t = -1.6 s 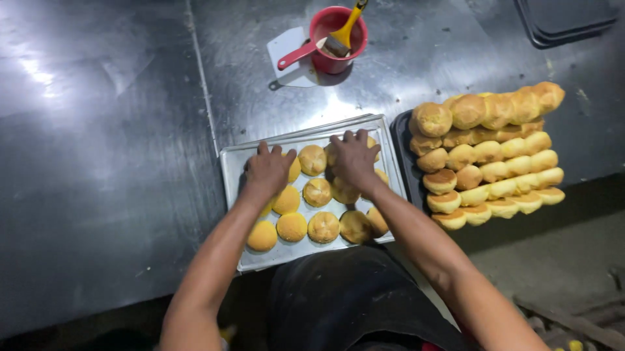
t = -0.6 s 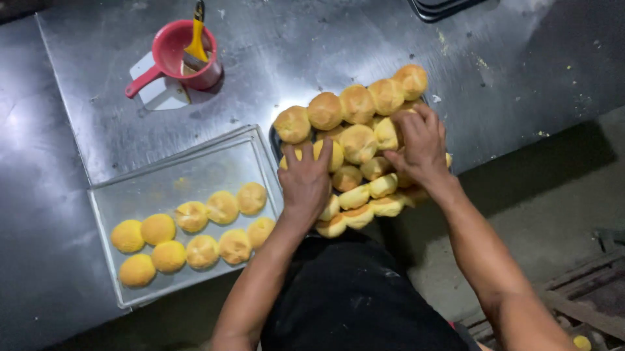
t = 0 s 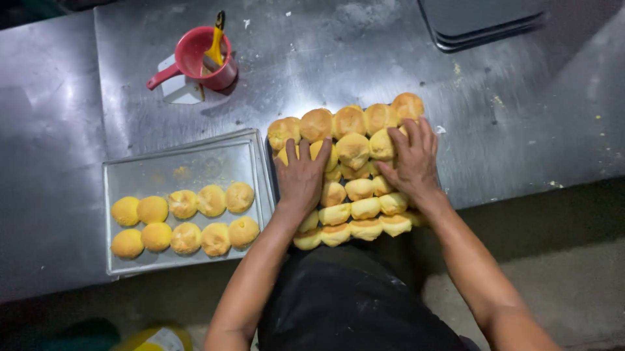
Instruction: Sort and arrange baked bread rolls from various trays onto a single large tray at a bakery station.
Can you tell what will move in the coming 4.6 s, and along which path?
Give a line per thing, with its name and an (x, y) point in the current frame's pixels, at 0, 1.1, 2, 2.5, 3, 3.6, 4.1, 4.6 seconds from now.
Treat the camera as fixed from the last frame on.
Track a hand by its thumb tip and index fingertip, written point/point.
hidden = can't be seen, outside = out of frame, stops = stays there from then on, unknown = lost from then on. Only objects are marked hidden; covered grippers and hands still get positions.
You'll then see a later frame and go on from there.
row of golden bread rolls: (183, 204) (190, 209) (165, 205) (223, 194) (368, 178) (367, 180) (363, 184) (363, 184)
left hand: (316, 162)/(324, 136) (157, 230)/(166, 200) (144, 205)/(144, 196) (193, 220)/(185, 190) (328, 191)/(336, 165) (325, 196)/(332, 168) (172, 238)/(168, 205) (162, 243)/(163, 219)
right hand: (379, 163)/(390, 130) (218, 224)/(220, 196) (191, 204)/(181, 191) (260, 197)/(246, 177) (401, 198)/(403, 162) (396, 200)/(401, 159) (269, 250)/(255, 227) (223, 267)/(221, 231)

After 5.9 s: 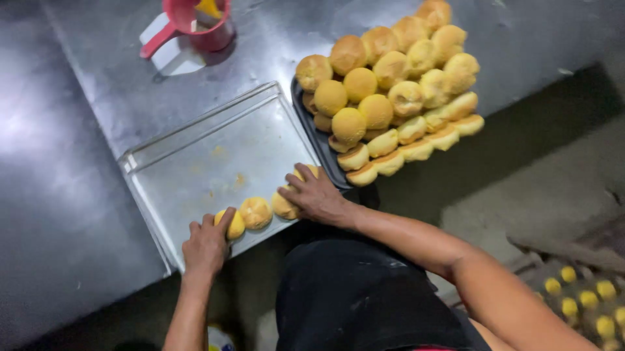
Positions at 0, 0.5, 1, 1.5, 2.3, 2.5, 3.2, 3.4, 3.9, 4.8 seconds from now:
row of golden bread rolls: (255, 213) (238, 206) (372, 174) (404, 142) outside stops
dark plastic serving tray: (384, 105) (384, 105) (384, 105) (384, 105) (384, 105) (384, 105) (390, 107) (390, 107) (386, 107) (382, 7)
left hand: (222, 233)/(232, 207) (223, 238)/(214, 206) (347, 201)/(354, 169) (399, 175)/(401, 134) (353, 178)/(330, 167) (317, 172)/(311, 166) (304, 157)/(300, 162) (302, 155)/(299, 160) (298, 153)/(302, 159) (283, 49)/(293, 58)
right hand: (298, 215)/(278, 189) (277, 215)/(268, 189) (429, 188)/(423, 153) (476, 150)/(507, 103) (487, 150)/(499, 112) (517, 92)/(505, 84) (480, 81)/(462, 100) (482, 79)/(468, 104) (485, 69)/(469, 96) outside

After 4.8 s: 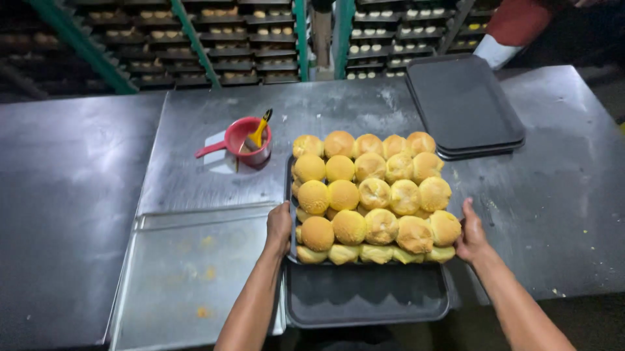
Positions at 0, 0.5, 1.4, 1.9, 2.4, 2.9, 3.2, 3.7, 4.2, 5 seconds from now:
dark plastic serving tray: (371, 202) (364, 135) (359, 136) stops
dark plastic serving tray: (367, 288) (367, 288) (367, 288) (367, 288) (367, 288) (339, 279) (363, 273) (382, 265) stops
left hand: (286, 201)/(293, 210) (299, 137)/(303, 146) (287, 165)/(290, 167) (219, 320)/(218, 316) outside (181, 350)/(180, 345) outside/(276, 350) (304, 341)/(312, 339) outside outside
right hand: (470, 200)/(434, 215) (441, 121)/(414, 145) (435, 151)/(433, 153) (422, 202)/(427, 193) (267, 322)/(257, 307) (305, 333)/(298, 315) (423, 269)/(442, 256) (440, 259)/(441, 236) unknown

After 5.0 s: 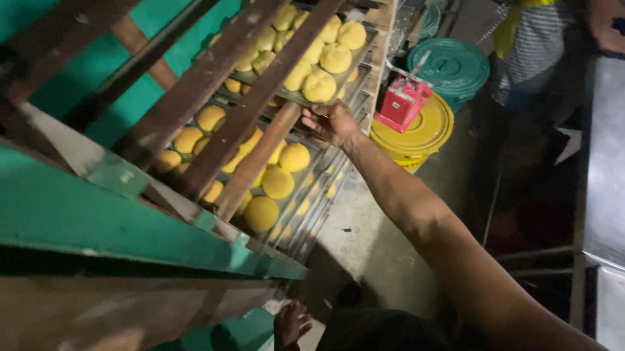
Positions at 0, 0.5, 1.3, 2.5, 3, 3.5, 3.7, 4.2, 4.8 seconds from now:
metal baking sheet: (298, 57) (338, 67) (563, 283) outside outside stops
row of pale yellow rolls: hidden (562, 256) (562, 256) (562, 256) (562, 256) (562, 256) (553, 281) (551, 296) (587, 317)
left hand: (297, 300)/(298, 306) (345, 254)/(347, 252) (506, 280)/(513, 294) outside outside outside outside outside outside
right hand: (316, 108)/(313, 100) (391, 133)/(386, 127) outside outside outside outside outside outside outside

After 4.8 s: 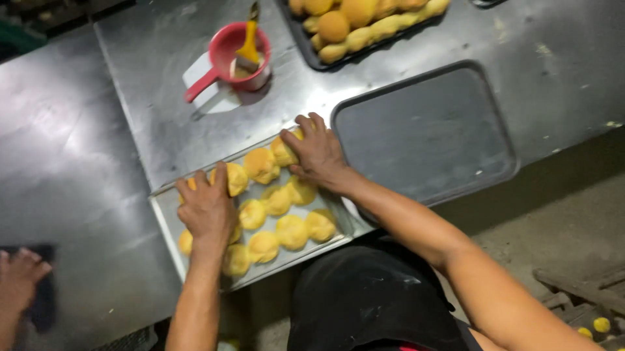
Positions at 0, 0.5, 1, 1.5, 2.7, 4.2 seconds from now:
row of pale yellow rolls: (261, 164) (382, 126) (380, 130) (382, 127) (402, 119) (406, 98)
left hand: (221, 190)/(223, 163) (372, 124)/(376, 105) (367, 155)/(350, 104) (397, 138)/(376, 102) (379, 149)/(358, 104) (536, 43)/(514, 50)
right hand: (294, 169)/(285, 132) (434, 122)/(433, 87) (458, 129)/(458, 73) (447, 128)/(442, 73) (452, 126)/(444, 76) (519, 80)/(519, 55)

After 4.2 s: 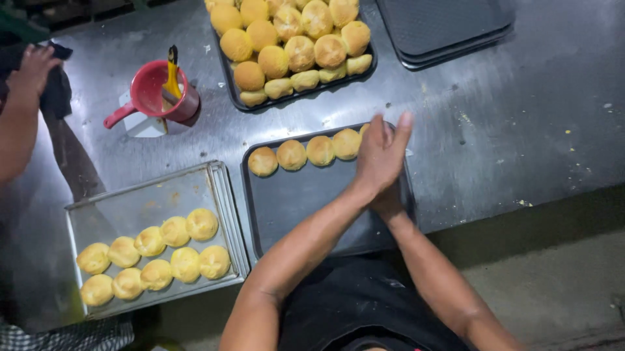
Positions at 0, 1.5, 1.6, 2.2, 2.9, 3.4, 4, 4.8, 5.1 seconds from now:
row of pale yellow rolls: (150, 241) (139, 249) (137, 247) (142, 248) (168, 222) (306, 159) (315, 155) (317, 148) (318, 148)
left hand: (401, 124)/(393, 122) (111, 280)/(102, 247) (109, 280)/(108, 239) (114, 273)/(115, 245) (150, 251)/(142, 220) (280, 180)/(277, 149) (263, 184)/(262, 142) (283, 172)/(286, 139) (281, 176)/(283, 135)
right hand: (376, 160)/(388, 131) (158, 257)/(146, 233) (159, 247)/(147, 228) (163, 255)/(160, 228) (203, 216)/(189, 195) (335, 174)/(329, 137) (362, 167)/(352, 132) (363, 157)/(356, 128) (363, 161)/(355, 127)

